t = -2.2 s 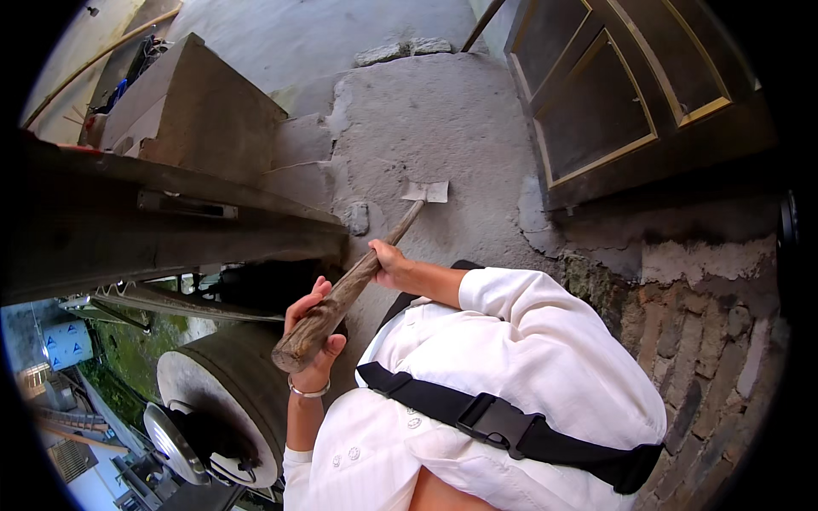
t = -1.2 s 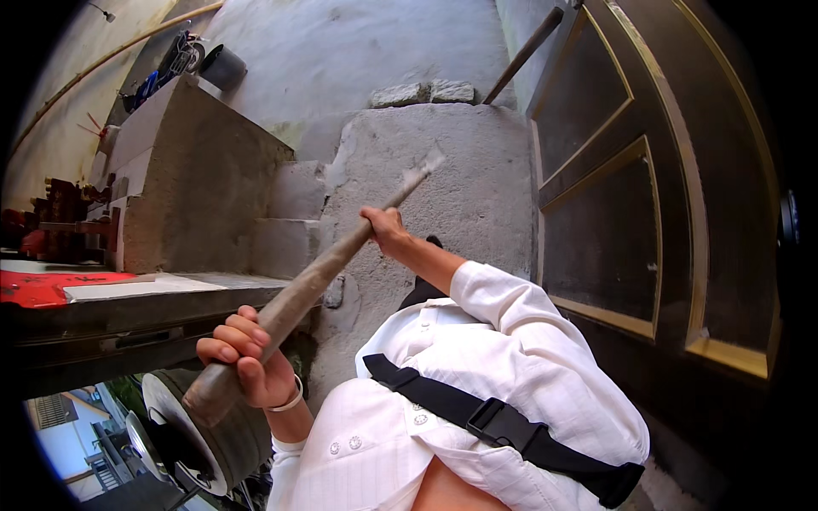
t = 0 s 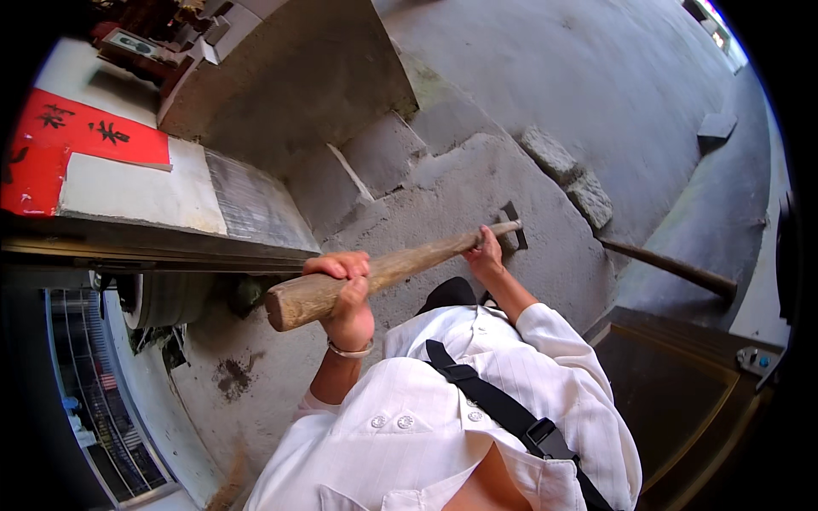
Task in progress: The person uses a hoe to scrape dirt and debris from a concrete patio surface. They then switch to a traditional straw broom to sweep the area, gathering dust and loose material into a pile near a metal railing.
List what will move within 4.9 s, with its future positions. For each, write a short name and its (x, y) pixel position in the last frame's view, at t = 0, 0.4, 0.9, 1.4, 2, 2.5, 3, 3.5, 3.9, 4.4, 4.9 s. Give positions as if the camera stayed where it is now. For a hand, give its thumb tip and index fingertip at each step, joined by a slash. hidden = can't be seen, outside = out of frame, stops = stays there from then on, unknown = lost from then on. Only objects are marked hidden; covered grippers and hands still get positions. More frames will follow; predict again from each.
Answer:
wooden-handled hoe: (441, 252) (516, 224) (597, 170) (637, 190) (673, 224) (690, 269) (689, 256) hidden hidden hidden hidden
left hand: (359, 281)/(337, 272) (498, 233)/(486, 209) (570, 167)/(573, 147) (549, 156)/(556, 145) (573, 186)/(574, 181) (580, 188)/(585, 183) (582, 192)/(585, 186) (561, 225)/(561, 217) (526, 283)/(523, 277) (503, 313)/(496, 309) (433, 393)/(425, 391)
right hand: (480, 232)/(479, 225) (530, 212)/(528, 215) (596, 174)/(595, 176) (645, 180)/(643, 182) (678, 220)/(675, 218) (703, 274)/(701, 277) (679, 239)/(675, 248) (619, 199)/(618, 200) (562, 187)/(563, 190) (485, 219)/(486, 215) (366, 339)/(365, 335)

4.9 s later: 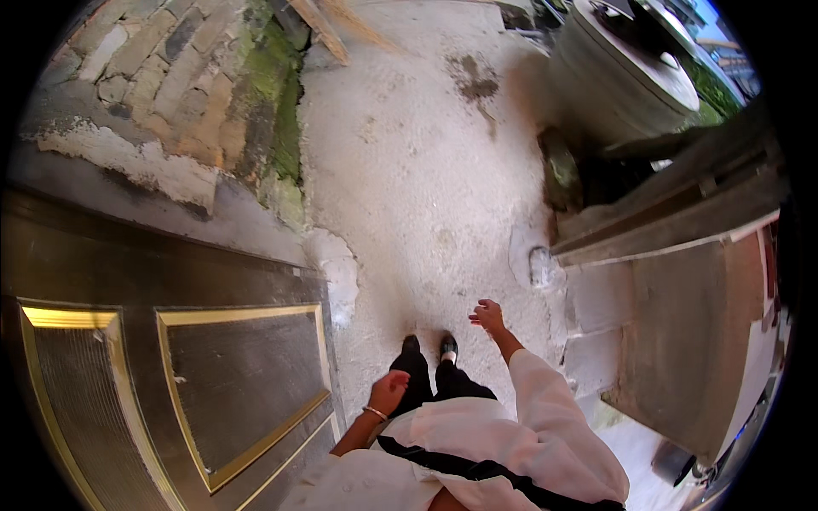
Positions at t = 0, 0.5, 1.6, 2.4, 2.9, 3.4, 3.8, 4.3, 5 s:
straw broom: (348, 20) (348, 20) (348, 20) (348, 20) (348, 20) outside outside outside hidden
left hand: (401, 385)/(406, 376) (361, 283)/(369, 275) outside outside outside outside outside outside unknown
right hand: (475, 310)/(476, 304) (474, 301)/(479, 297) (480, 102)/(482, 108) (472, 17)/(476, 22) outside outside outside outside outside

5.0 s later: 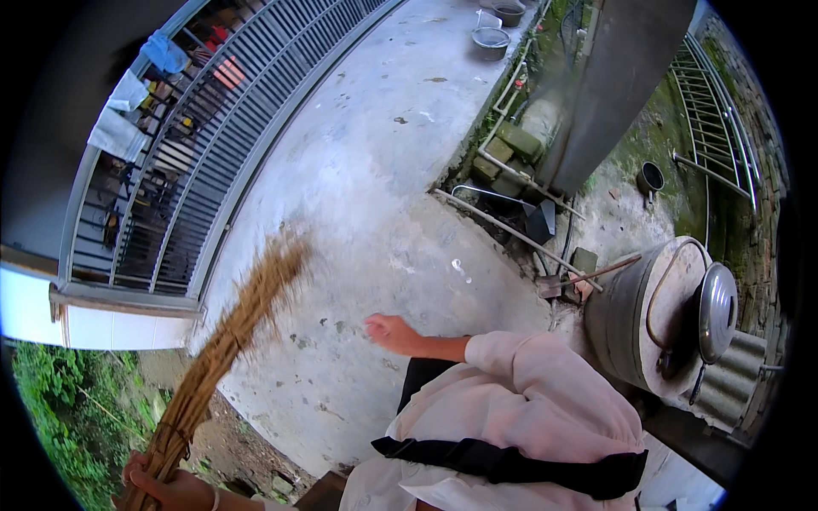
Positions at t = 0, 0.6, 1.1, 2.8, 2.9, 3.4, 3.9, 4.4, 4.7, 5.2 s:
straw broom: (215, 360) (255, 195) (298, 143) (303, 47) (302, 39) (317, 8) outside outside outside outside
left hand: (133, 463)/(136, 464) (149, 165)/(134, 172) (156, 162)/(144, 155) (212, 12)/(208, 17) (217, 3)/(212, 7) outside outside outside outside outside
right hand: (373, 331)/(368, 324) (256, 137)/(243, 142) (298, 89)/(300, 93) (317, 17)/(316, 22) (317, 11)/(317, 15) outside outside outside outside outside

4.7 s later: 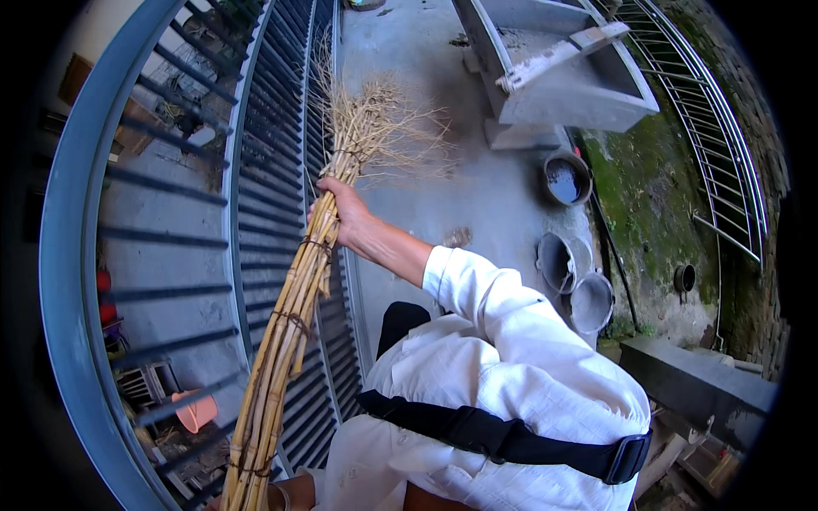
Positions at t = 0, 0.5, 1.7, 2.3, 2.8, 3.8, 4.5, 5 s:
straw broom: (317, 245) (319, 26) outside outside outside outside outside outside
left hand: outside (135, 155)/(122, 170) outside outside outside outside outside outside
right hand: (320, 182)/(319, 191) (331, 34)/(331, 41) outside outside outside outside outside outside

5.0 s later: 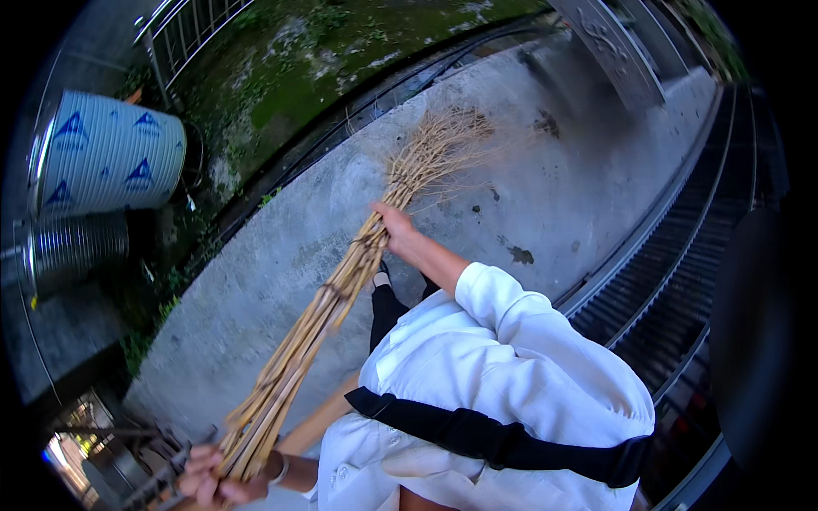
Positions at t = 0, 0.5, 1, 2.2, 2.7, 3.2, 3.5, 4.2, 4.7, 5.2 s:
straw broom: (362, 255) (342, 253) (394, 250) (503, 190) (493, 168) (508, 192) (505, 195) (459, 234) (455, 208) (477, 209)
left hand: (222, 482)/(209, 475) (200, 449)/(185, 443) (209, 420)/(198, 412) (437, 241)/(435, 231) (372, 310)/(366, 300) (337, 328)/(321, 318) (387, 258)/(383, 245) (268, 336)/(266, 325) (264, 353)/(258, 340) (293, 312)/(293, 299)
right hand: (375, 208)/(376, 216) (373, 193)/(375, 199) (419, 196)/(418, 201) (510, 163)/(507, 169) (485, 139)/(482, 145) (505, 163)/(501, 169) (507, 167)/(502, 173) (459, 210)/(456, 214) (452, 186)/(449, 189) (485, 185)/(481, 189)

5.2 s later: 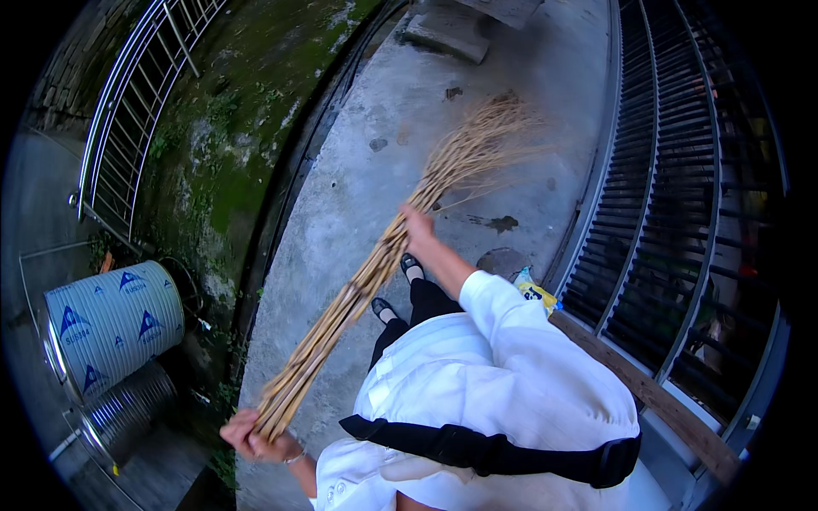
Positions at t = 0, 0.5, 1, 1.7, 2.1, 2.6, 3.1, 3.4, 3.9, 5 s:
straw broom: (385, 255) (446, 235) (395, 249) (285, 220) (253, 259) (243, 284) (228, 271) (238, 294) (203, 284) (185, 269)
left hand: (257, 433)/(256, 423) (339, 376)/(332, 362) (304, 407)/(298, 383) (129, 295)/(136, 283) (96, 311)/(100, 301) (84, 329)/(84, 323) (93, 339)/(91, 332) (121, 385)/(121, 381) (155, 433)/(157, 431) (148, 411)/(146, 385)
right hand: (404, 207)/(404, 210) (464, 190)/(466, 196) (399, 221)/(404, 226) (291, 206)/(294, 207) (232, 256)/(234, 256) (217, 280)/(218, 281) (229, 259)/(231, 264) (242, 282)/(245, 288) (207, 272)/(212, 277) (194, 244)/(201, 248)

